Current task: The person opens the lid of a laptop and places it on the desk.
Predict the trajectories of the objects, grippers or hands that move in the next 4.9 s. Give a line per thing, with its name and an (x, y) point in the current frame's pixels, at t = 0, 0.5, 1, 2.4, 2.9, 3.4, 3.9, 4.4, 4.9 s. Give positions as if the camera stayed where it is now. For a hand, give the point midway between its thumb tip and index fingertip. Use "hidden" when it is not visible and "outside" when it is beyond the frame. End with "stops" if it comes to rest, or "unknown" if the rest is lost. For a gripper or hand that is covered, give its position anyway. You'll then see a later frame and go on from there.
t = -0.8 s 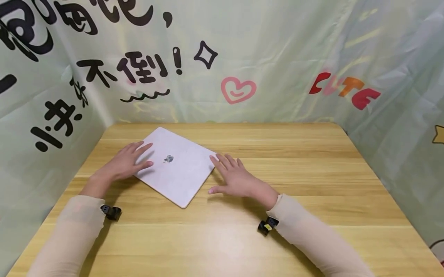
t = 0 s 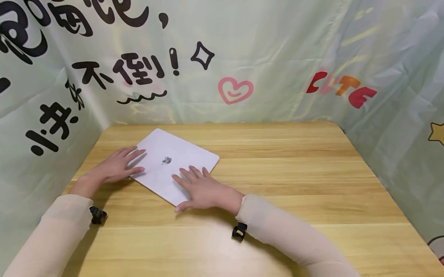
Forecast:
silver laptop: (169, 165) (168, 165) (168, 166) (183, 169) (188, 171) (196, 172) (203, 172) (213, 171) (221, 171)
right hand: (176, 192) (165, 199) (167, 195) unknown

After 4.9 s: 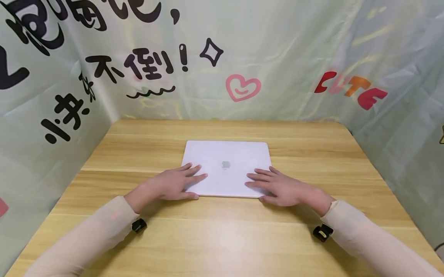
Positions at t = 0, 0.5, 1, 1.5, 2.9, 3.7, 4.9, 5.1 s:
silver laptop: (226, 167) (235, 166) (240, 166) stops
left hand: (205, 187) (214, 186) (220, 186) (214, 178) (196, 180) unknown
right hand: (258, 191) (267, 191) (269, 190) (251, 179) (238, 188) stops

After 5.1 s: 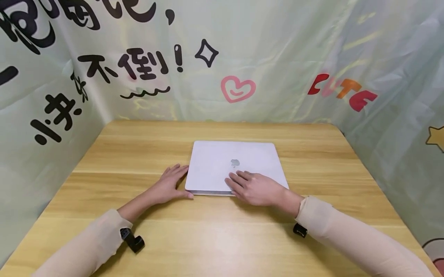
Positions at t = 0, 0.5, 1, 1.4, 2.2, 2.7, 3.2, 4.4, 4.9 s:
silver laptop: (235, 165) (235, 164) (235, 162) (234, 162) (232, 164) (235, 163) (235, 162) (236, 157) (236, 155)
right hand: (234, 188) (235, 183) (237, 177) (238, 171) (240, 157) (241, 150) (242, 139) (241, 118) (241, 109)

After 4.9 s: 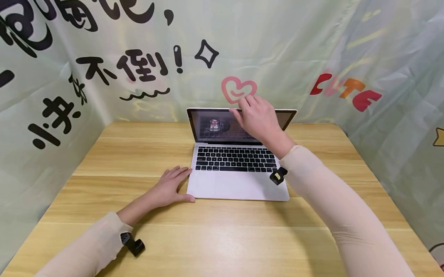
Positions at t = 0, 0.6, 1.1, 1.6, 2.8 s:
right hand: (242, 111) (242, 101) (239, 93) (240, 90) (242, 89)

